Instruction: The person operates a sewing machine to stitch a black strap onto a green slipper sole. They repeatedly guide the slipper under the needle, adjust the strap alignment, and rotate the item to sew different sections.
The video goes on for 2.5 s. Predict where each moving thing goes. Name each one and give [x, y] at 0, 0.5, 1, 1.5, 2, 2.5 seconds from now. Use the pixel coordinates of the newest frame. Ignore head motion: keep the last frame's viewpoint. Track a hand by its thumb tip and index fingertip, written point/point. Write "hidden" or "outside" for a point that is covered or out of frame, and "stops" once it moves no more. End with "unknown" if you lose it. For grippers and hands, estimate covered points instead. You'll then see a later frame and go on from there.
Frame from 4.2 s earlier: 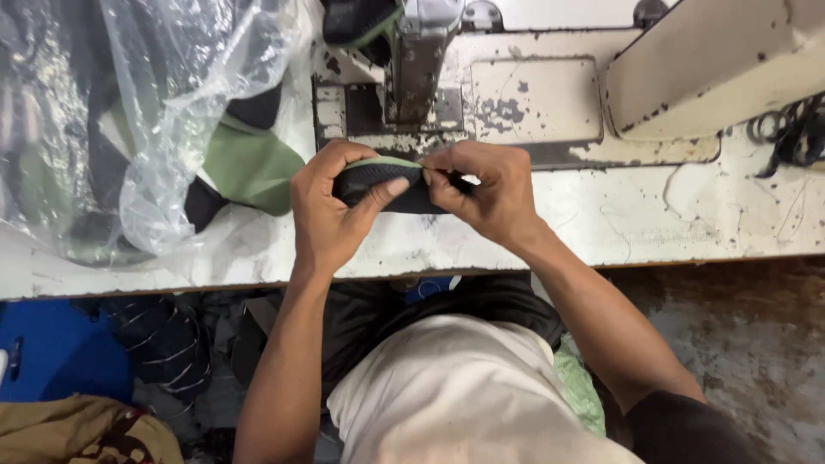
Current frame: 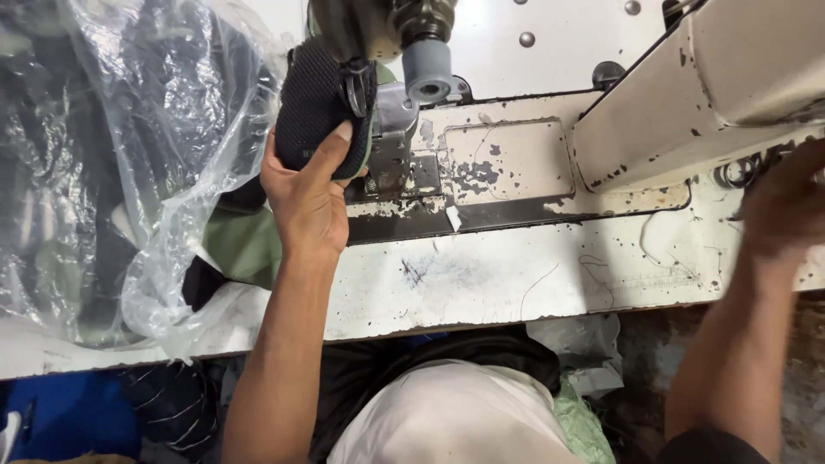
black mesh shoe piece with green lining: [324, 110] [341, 39] [285, 121] stops
black mesh shoe piece with green lining: [245, 193] [245, 193] [245, 193] [202, 182] [361, 256] [370, 281]
left hand: [344, 123]/[319, 100] outside [237, 166]/[184, 167] [247, 167]/[221, 163] [379, 293]/[374, 286] [392, 261]/[371, 239]

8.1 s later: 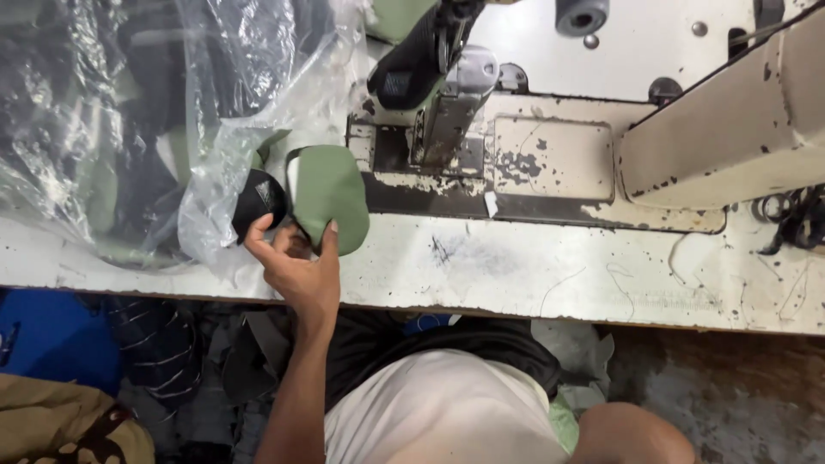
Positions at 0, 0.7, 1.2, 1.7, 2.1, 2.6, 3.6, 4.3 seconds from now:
green and black layered shoe piece: [329, 196] [411, 234] [407, 243] [435, 247] [419, 259] [433, 241] [440, 226] [444, 263]
left hand: [333, 224]/[273, 213] [394, 240]/[375, 212] [399, 236]/[387, 211] [408, 251]/[400, 220] [365, 221]/[383, 231] [387, 227]/[370, 186] [407, 272]/[397, 255] [419, 283]/[427, 266]

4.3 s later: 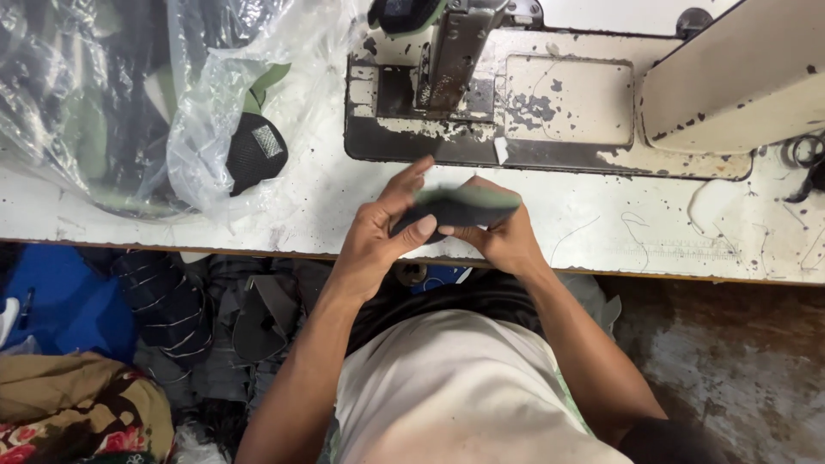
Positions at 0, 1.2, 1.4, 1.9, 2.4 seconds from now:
green and black layered shoe piece: [459, 206] [431, 243] [433, 237] [441, 178] [426, 181]
left hand: [434, 225]/[441, 208] [433, 298]/[438, 268] [432, 307]/[438, 267] [416, 267]/[388, 198] [414, 187]/[397, 159]
right hand: [445, 229]/[446, 204] [470, 222]/[451, 213] [475, 222]/[452, 212] [474, 183]/[473, 163] [459, 207]/[455, 174]

